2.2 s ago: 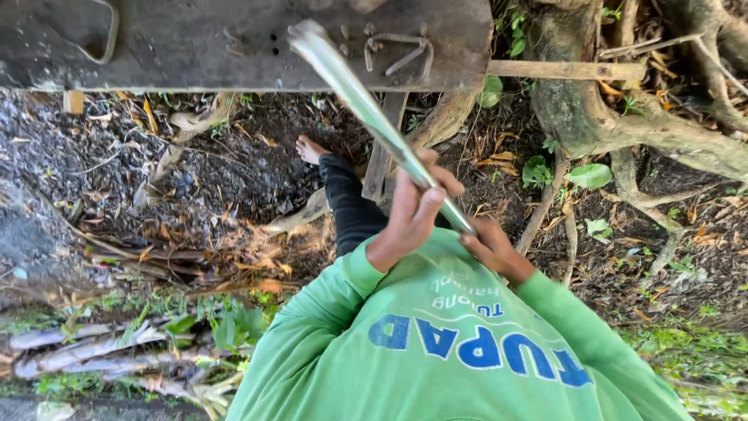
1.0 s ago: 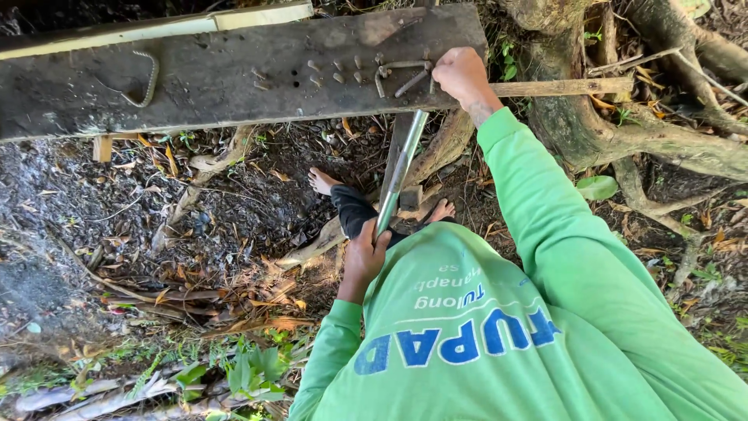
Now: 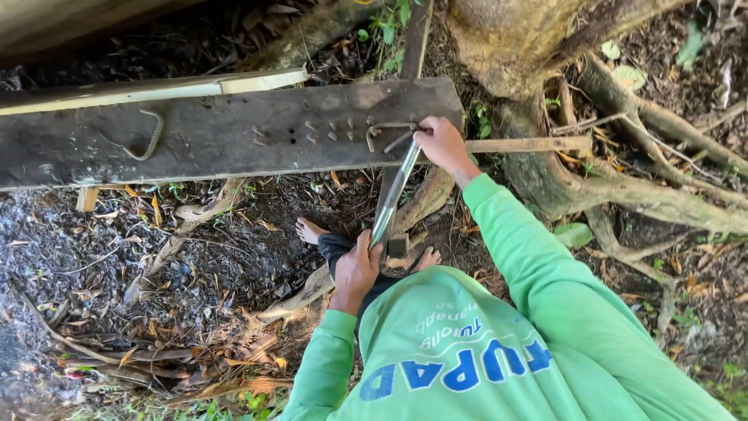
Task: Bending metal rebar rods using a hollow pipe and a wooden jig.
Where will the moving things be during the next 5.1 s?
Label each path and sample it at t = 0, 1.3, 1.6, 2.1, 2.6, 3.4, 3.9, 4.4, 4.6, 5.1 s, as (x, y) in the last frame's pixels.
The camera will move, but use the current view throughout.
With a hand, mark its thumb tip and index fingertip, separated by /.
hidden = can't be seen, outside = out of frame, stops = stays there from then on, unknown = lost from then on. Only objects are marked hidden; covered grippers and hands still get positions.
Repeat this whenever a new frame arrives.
hollow silver metal pipe: (382, 225) (389, 241) (389, 242) (385, 251) (383, 263) (315, 209) (353, 205) (365, 218) (363, 233) (342, 275)
U-shaped bent rebar piece: (394, 125) (395, 120) (395, 120) (397, 121) (401, 118) (400, 114) (397, 116) (385, 119) (374, 125) (378, 111)
left hand: (379, 245)/(367, 230) (397, 262)/(391, 253) (398, 263)/(394, 253) (394, 265)/(395, 249) (396, 268)/(393, 262) (318, 227)/(318, 189) (354, 222)/(340, 194) (372, 233)/(356, 211) (371, 247)/(355, 226) (349, 291)/(335, 271)
right hand: (416, 138)/(419, 134) (391, 184)/(397, 183) (401, 178)/(402, 180) (429, 112)/(426, 116) (439, 116)/(433, 116) (428, 118)/(426, 111) (421, 127)/(421, 115) (384, 102)/(379, 88) (384, 108)/(375, 113) (361, 78)/(357, 81)

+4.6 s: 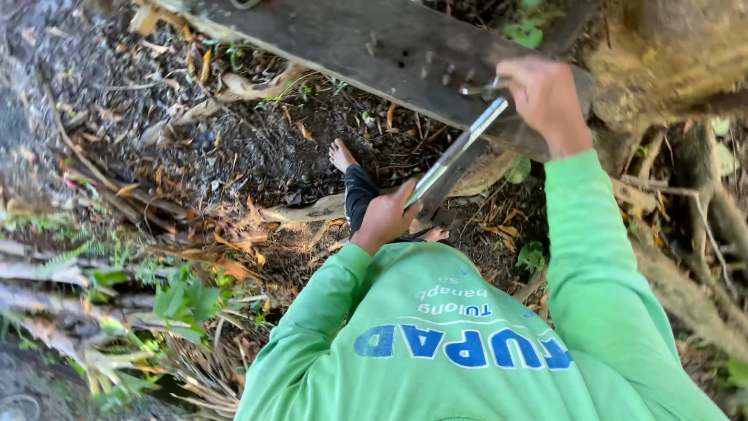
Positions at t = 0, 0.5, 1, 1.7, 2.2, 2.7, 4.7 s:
hollow silver metal pipe: (420, 189) (380, 218) (333, 193) (243, 154) (261, 203) (299, 254) (458, 128)
U-shaped bent rebar piece: (486, 88) (500, 74) outside outside stops
short straight rebar rod: hidden hidden hidden hidden outside hidden (496, 93)
left hand: (420, 206)/(415, 179) (379, 236)/(375, 211) (334, 206)/(331, 184) (243, 171)/(239, 164) (266, 220)/(259, 212) (309, 265)/(304, 265) (418, 190)/(418, 157)
right hand: (513, 75)/(501, 76) (521, 32)/(513, 33) (308, 6)/outside outside outside unknown

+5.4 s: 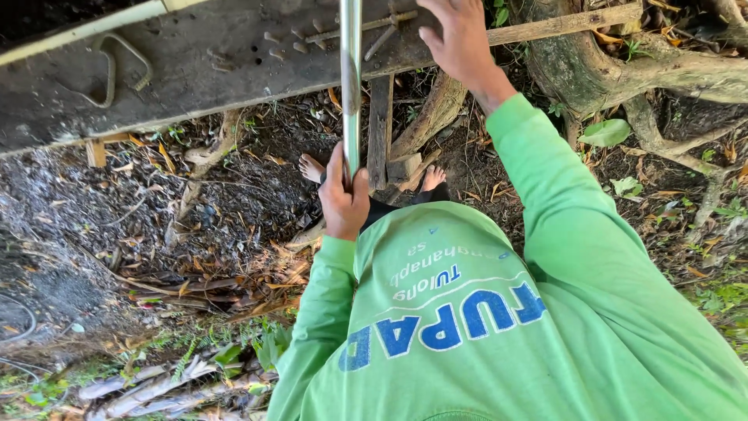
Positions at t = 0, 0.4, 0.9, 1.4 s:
hollow silver metal pipe: (351, 84) (477, 56) (543, 53) (578, 51)
left hand: (362, 169)/(338, 143) (419, 96)/(413, 71) (336, 22)/(333, 21) (336, 29)/(332, 27)
right hand: (422, 30)/(420, 8) (479, 129)/(486, 121) (575, 116)/(590, 122) (624, 75)/(645, 75)

